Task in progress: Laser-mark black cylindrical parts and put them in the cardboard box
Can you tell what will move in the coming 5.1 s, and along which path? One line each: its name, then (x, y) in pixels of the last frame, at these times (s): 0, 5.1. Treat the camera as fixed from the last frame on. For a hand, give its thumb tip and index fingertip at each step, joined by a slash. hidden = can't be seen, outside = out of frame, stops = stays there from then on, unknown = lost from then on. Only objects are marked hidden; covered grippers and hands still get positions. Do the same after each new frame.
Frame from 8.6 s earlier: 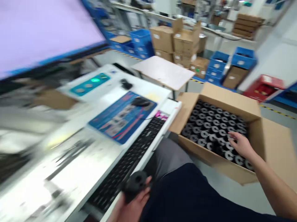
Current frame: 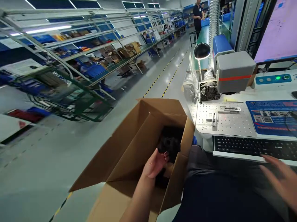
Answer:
black cylindrical part: (173, 147) (223, 112)
black cylindrical part: (163, 147) (172, 147)
left hand: (159, 149)/(163, 148) (174, 146)/(170, 145)

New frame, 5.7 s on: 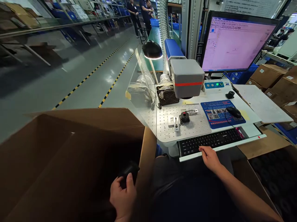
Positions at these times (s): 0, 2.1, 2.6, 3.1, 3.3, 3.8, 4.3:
black cylindrical part: (185, 117) outside hidden hidden hidden hidden hidden
black cylindrical part: (129, 173) hidden hidden (197, 156) (198, 158) (186, 161) (186, 167)
right hand: (204, 151)/(199, 148) outside outside outside (272, 190)/(271, 188) (220, 166)/(223, 169) (214, 172)/(213, 168)

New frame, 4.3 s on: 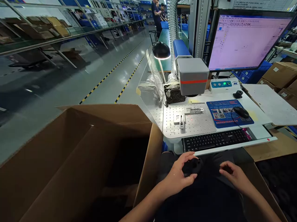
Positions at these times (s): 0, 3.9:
black cylindrical part: (193, 166) (189, 115)
left hand: (194, 176)/(195, 156) (148, 179)/(144, 178)
right hand: (221, 172)/(221, 169) (207, 148)/(205, 142)

